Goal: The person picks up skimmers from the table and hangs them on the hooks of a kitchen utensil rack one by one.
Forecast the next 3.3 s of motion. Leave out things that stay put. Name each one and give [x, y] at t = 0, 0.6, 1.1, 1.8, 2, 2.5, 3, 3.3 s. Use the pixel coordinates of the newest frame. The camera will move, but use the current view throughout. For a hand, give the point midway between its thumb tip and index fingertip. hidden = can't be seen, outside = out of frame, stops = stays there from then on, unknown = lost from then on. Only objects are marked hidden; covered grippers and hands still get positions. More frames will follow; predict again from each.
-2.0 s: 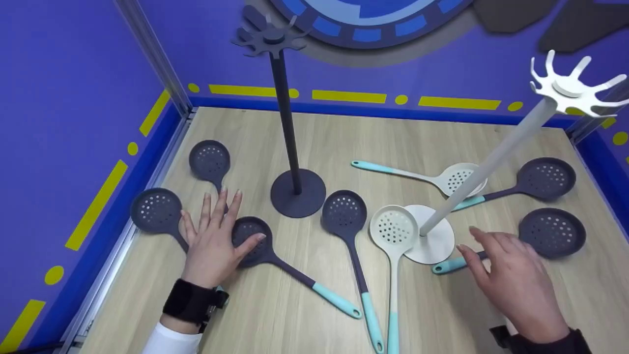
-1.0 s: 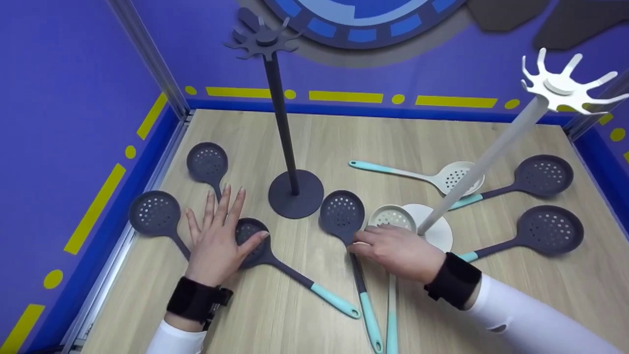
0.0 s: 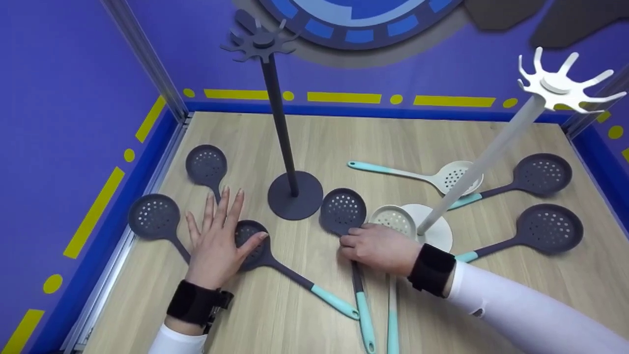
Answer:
dark gray skimmer with teal handle: [355, 262] [347, 238] [346, 194] [354, 146] [353, 139] [354, 99] [342, 86] [334, 86]
right hand: [355, 256] [357, 226] [353, 193] [354, 154] [353, 146] [352, 121] [344, 110] [336, 108]

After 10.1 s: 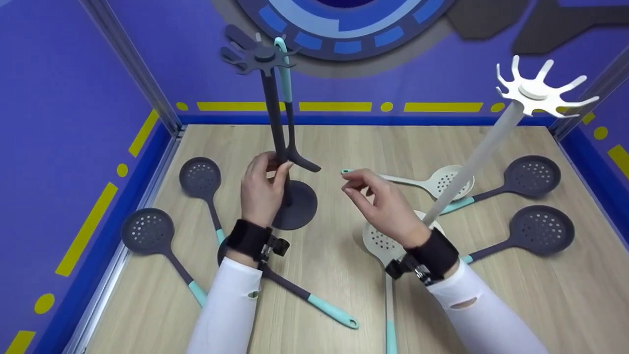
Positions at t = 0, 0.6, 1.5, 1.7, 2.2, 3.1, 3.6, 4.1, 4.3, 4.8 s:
dark gray skimmer with teal handle: [289, 286] [289, 286] [289, 286] [289, 286] [289, 285] [298, 277] [317, 270] [323, 255] [331, 247] [346, 234]
right hand: [347, 188] [348, 247] [326, 288] [321, 295] [307, 302] [317, 291] [333, 283] [339, 259] [342, 251] [352, 233]

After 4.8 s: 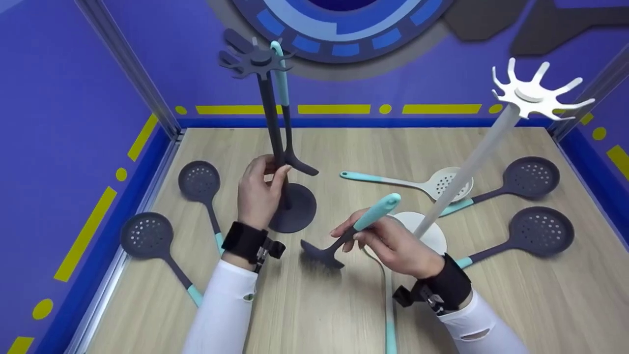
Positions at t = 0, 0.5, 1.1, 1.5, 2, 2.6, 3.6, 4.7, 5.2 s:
dark gray skimmer with teal handle: [344, 237] [360, 216] [361, 184] [357, 176] [361, 173] [351, 174] [360, 159] [360, 159] [350, 141]
right hand: [350, 236] [363, 208] [358, 181] [360, 170] [360, 171] [353, 173] [360, 170] [363, 167] [354, 151]

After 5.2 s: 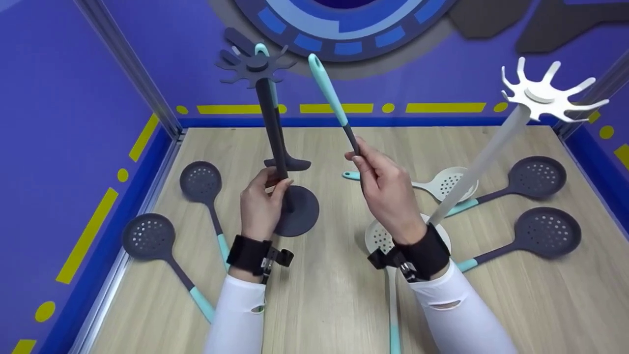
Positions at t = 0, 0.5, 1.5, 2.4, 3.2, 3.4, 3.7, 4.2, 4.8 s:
dark gray skimmer with teal handle: [354, 142] [345, 137] [328, 143] [306, 145] stops
right hand: [358, 152] [348, 147] [331, 153] [307, 170] [312, 170] [315, 173] [325, 179] [340, 185] [348, 185]

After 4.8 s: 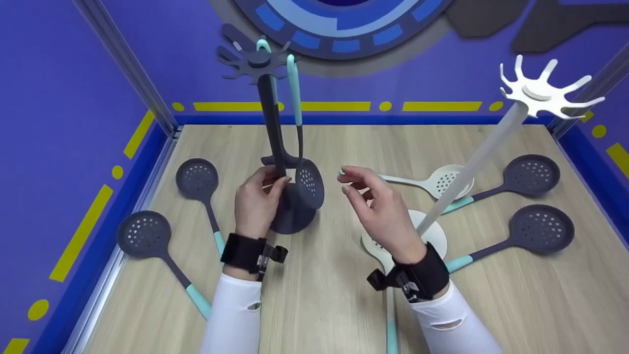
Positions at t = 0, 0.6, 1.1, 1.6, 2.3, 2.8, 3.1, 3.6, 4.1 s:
dark gray skimmer with teal handle: [211, 216] [212, 217] [212, 217] [213, 217] [219, 204] [229, 184] [231, 177] [252, 175] [264, 173]
left hand: [288, 176] [255, 179] [217, 210] [216, 212] [223, 208] [235, 192] [241, 189] [262, 189] [273, 189]

